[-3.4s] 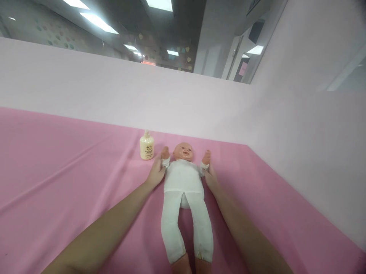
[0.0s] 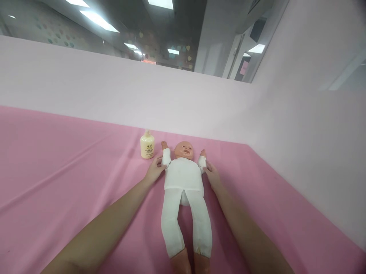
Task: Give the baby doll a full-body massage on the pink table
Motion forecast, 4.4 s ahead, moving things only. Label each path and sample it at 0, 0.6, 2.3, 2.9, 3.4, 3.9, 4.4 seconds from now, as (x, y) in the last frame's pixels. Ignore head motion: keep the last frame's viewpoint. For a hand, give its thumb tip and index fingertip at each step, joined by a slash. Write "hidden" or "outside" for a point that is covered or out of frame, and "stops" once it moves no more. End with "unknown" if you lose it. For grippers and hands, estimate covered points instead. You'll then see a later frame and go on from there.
left hand: (167, 165)/(163, 155) (165, 167)/(167, 161) (169, 167)/(168, 158) (168, 165)/(166, 157) (167, 164)/(161, 151) (164, 168)/(170, 162) (165, 164)/(163, 158)

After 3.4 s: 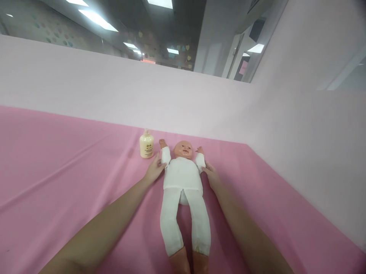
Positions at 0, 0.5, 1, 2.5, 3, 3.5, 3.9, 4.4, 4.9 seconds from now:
left hand: (167, 163)/(160, 151) (164, 168)/(169, 162) (165, 163)/(163, 158) (167, 165)/(165, 156) (167, 168)/(166, 162) (166, 169)/(167, 163) (169, 164)/(168, 159) stops
right hand: (202, 167)/(202, 159) (202, 171)/(205, 170) (202, 167)/(204, 159) (201, 168)/(202, 160) (204, 170)/(208, 170) unknown

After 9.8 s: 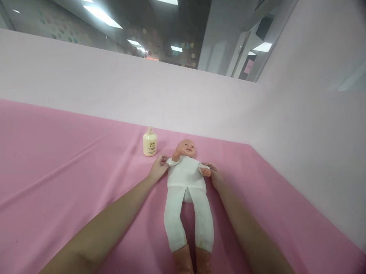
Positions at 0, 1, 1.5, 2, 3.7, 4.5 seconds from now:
right hand: (206, 168)/(206, 166) (203, 167)/(205, 158) (206, 165)/(203, 166) (205, 165)/(207, 159) (205, 168)/(204, 160) (205, 165)/(205, 171)

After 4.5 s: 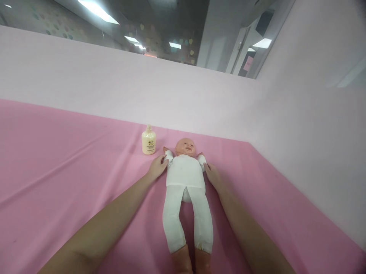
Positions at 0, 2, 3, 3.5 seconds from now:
right hand: (204, 164)/(204, 169) (208, 164)/(207, 163) (205, 164)/(202, 160) (205, 165)/(211, 157)

